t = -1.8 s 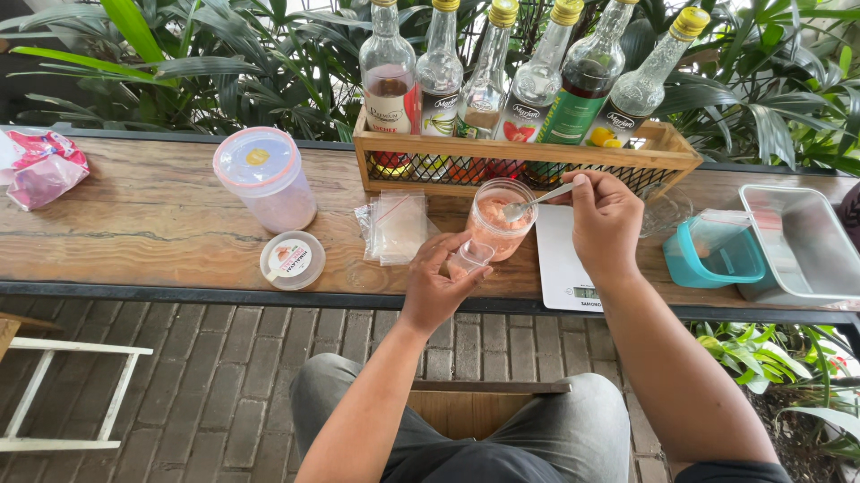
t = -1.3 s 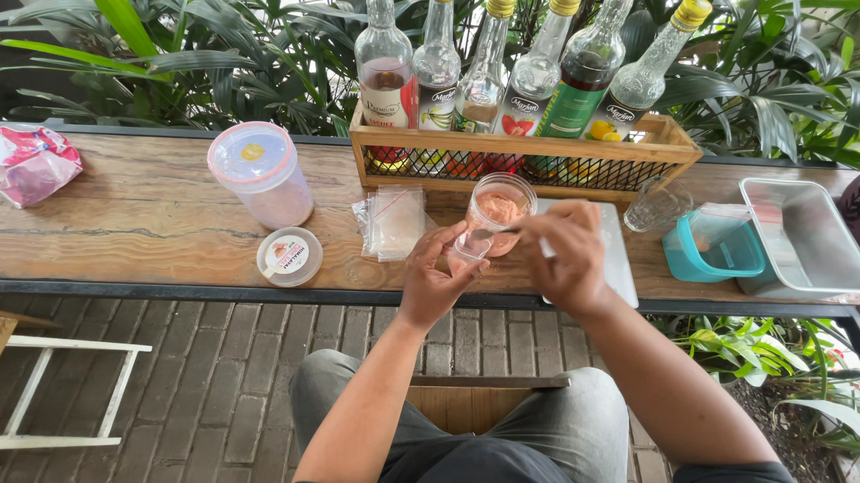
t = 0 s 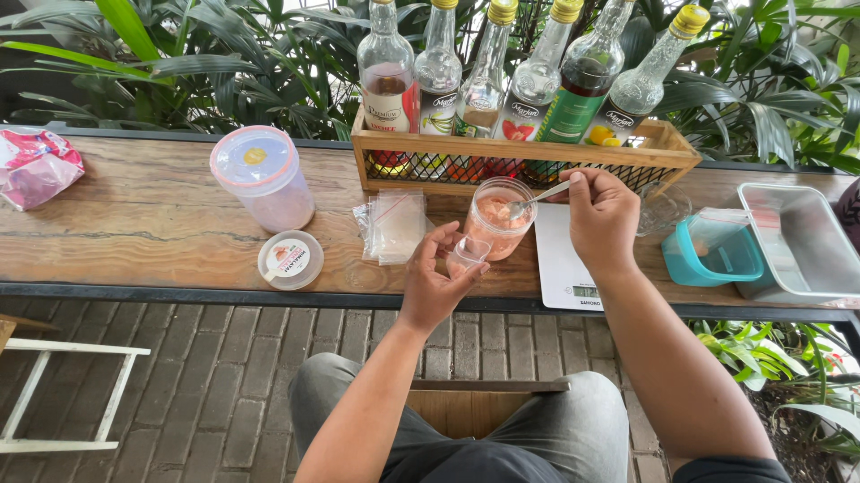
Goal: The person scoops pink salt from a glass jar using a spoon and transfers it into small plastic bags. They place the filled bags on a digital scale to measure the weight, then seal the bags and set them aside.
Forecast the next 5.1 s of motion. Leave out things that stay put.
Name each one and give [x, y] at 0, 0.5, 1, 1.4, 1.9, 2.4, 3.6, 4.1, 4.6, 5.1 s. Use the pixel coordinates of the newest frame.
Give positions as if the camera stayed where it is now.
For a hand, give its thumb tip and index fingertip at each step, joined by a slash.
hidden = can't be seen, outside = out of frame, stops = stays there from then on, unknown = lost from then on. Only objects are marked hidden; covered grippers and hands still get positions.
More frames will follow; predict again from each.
small metal spoon: [540, 197] [494, 245] [532, 201] [516, 215] [509, 219] [526, 207] [512, 221] [516, 220] [539, 193] [488, 244]
right hand: [583, 176]/[564, 176] [506, 245]/[496, 242] [567, 189]/[550, 187] [527, 206]/[517, 203] [507, 217]/[502, 216] [557, 187]/[541, 189] [516, 217]/[513, 216] [521, 212]/[513, 212] [579, 172]/[562, 175] [500, 256]/[490, 248]

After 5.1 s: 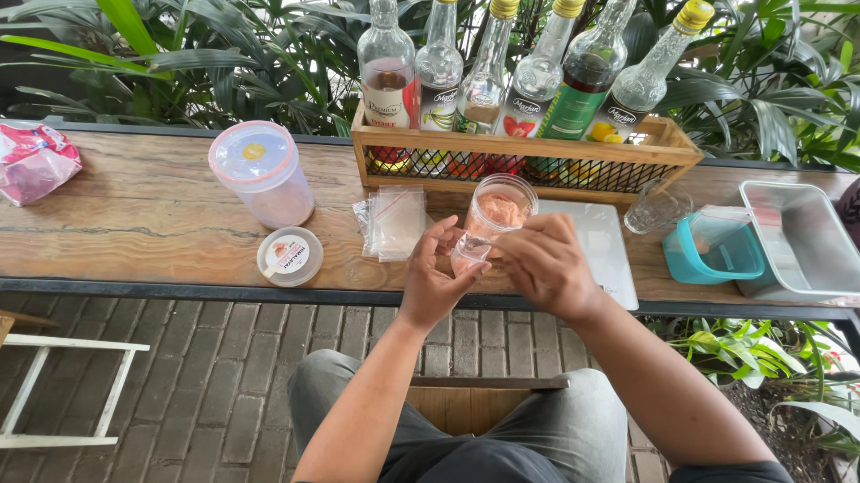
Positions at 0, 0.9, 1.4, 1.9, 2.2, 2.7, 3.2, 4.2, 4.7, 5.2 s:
small metal spoon: [489, 241] [527, 221] stops
small clear zip bag: [468, 254] [464, 262] [486, 252] [487, 259] [565, 242] [592, 244] stops
left hand: [489, 268]/[454, 220] [494, 273]/[454, 218] [490, 276]/[477, 247] [499, 287]/[487, 245] [491, 278]/[478, 238] [486, 276]/[474, 235] [486, 278]/[472, 234] [450, 259]/[459, 264] [455, 259]/[465, 264] [467, 262]/[473, 262]
right hand: [501, 253]/[491, 245] [486, 254]/[484, 254] [507, 242]/[506, 244] [510, 253]/[504, 254] [596, 235]/[590, 227] [621, 230]/[620, 218] [657, 266]/[660, 249] [672, 271]/[654, 293] [669, 271]/[651, 285] [665, 265]/[649, 276]

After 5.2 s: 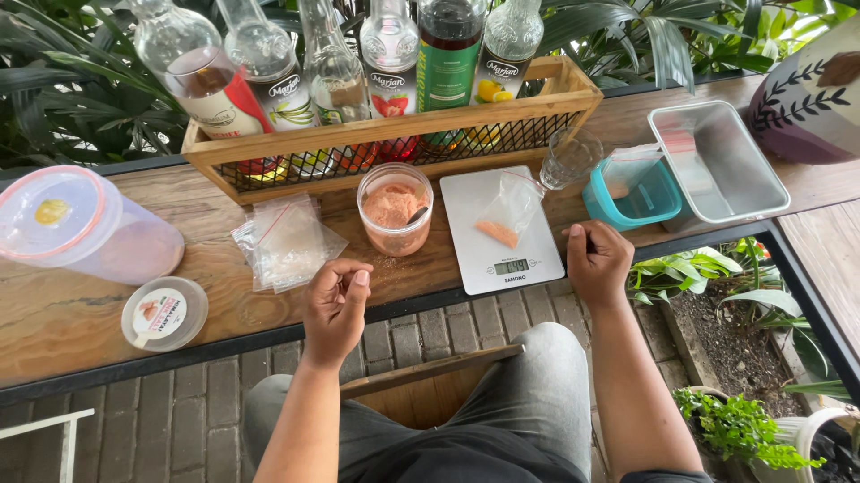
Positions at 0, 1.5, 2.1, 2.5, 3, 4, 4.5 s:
small metal spoon: [417, 216] [417, 216] [417, 216] [409, 212] [395, 215] [394, 227] [395, 209]
small clear zip bag: [508, 212] [508, 213] [373, 274] [342, 266] [350, 265] [364, 269] [365, 269]
left hand: [363, 274]/[372, 271] [379, 277]/[378, 271] [392, 284]/[374, 256] [370, 272]/[334, 238] [380, 271]/[338, 237] [393, 280]/[359, 246] [394, 277]/[360, 244]
right hand: [579, 224]/[567, 237] [514, 223]/[504, 206] [364, 296]/[361, 272] [404, 209]/[405, 206] [384, 210]/[384, 209] [396, 204]/[398, 208] [396, 198]/[392, 199]

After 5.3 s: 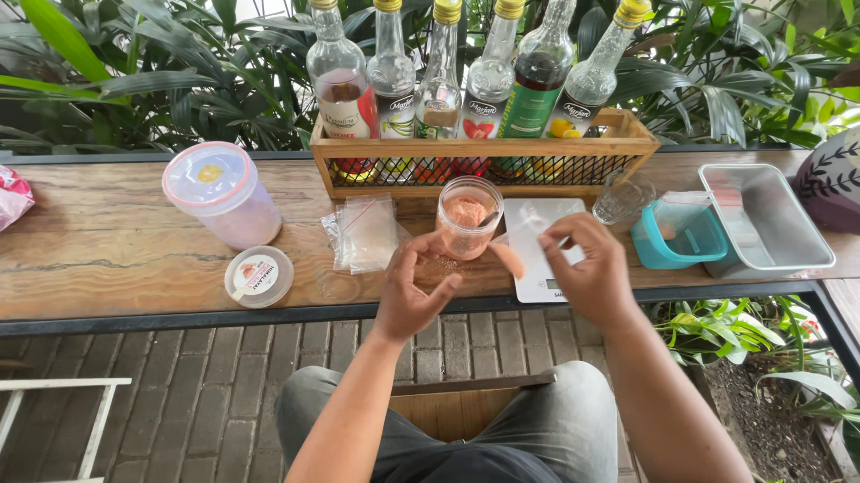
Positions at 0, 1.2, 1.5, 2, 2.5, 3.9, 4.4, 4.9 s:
small clear zip bag: [521, 241] [573, 242] [573, 242] [573, 242] [573, 242] [556, 289] [515, 358] [510, 395]
left hand: [463, 276]/[444, 238] [449, 270]/[442, 247] [450, 270]/[445, 249] [431, 259]/[442, 280] [434, 263]/[437, 284] [486, 291]/[477, 276] [513, 361]/[514, 355] [511, 389]/[509, 395]
right hand: [542, 237]/[545, 242] [618, 250]/[622, 234] [619, 250]/[624, 237] [618, 248]/[621, 236] [618, 249]/[620, 237] [572, 287]/[571, 286] [515, 356]/[517, 337] [516, 388]/[523, 388]

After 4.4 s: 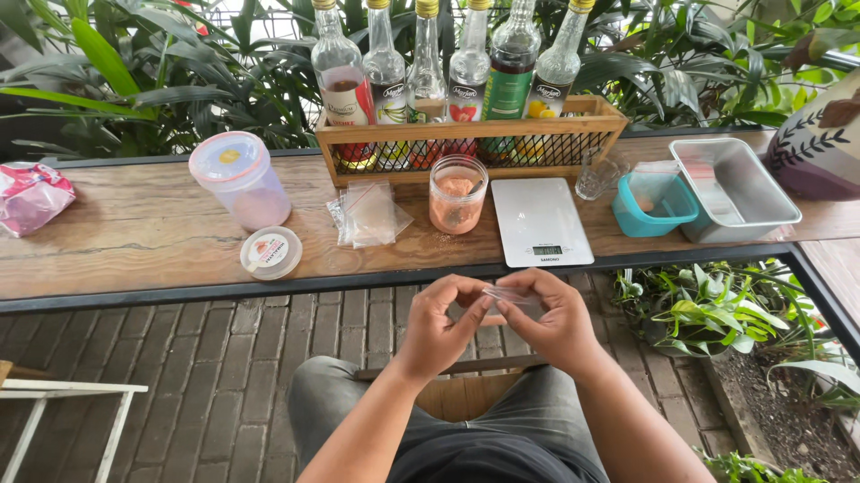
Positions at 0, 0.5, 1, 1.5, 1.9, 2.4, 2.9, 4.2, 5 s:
small clear zip bag: [499, 305] [496, 338] [497, 335] [505, 327] [491, 329] [492, 325] [501, 319] [676, 184] [654, 187]
left hand: [495, 300]/[496, 297] [494, 326]/[492, 332] [503, 338]/[497, 324] [497, 321]/[495, 328] [512, 325]/[509, 327] [498, 317]/[498, 321] [510, 322]/[509, 321] [433, 235]/[434, 227] [438, 244]/[437, 232]
right hand: [499, 304]/[501, 287] [501, 331]/[507, 331] [519, 326]/[520, 331] [522, 317]/[525, 319] [513, 324]/[514, 319] [515, 321]/[521, 322] [509, 318]/[512, 313] [704, 167]/[702, 164] [667, 181]/[679, 168]

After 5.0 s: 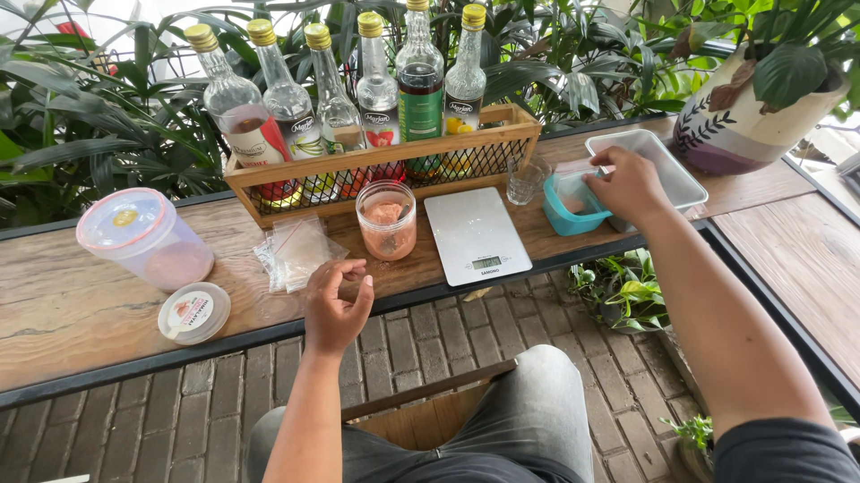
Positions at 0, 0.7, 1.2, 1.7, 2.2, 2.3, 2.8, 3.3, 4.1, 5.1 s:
small clear zip bag: hidden hidden hidden hidden hidden hidden [294, 251] [294, 251] [296, 248] [367, 259]
right hand: [585, 179]/[594, 165] [562, 176]/[576, 218] [559, 179]/[579, 224] [556, 210]/[568, 217] [555, 211]/[571, 197] [550, 220]/[565, 202] [472, 240]/[473, 237] [324, 255]/[324, 245] [305, 233]/[305, 225] [366, 268]/[382, 271]

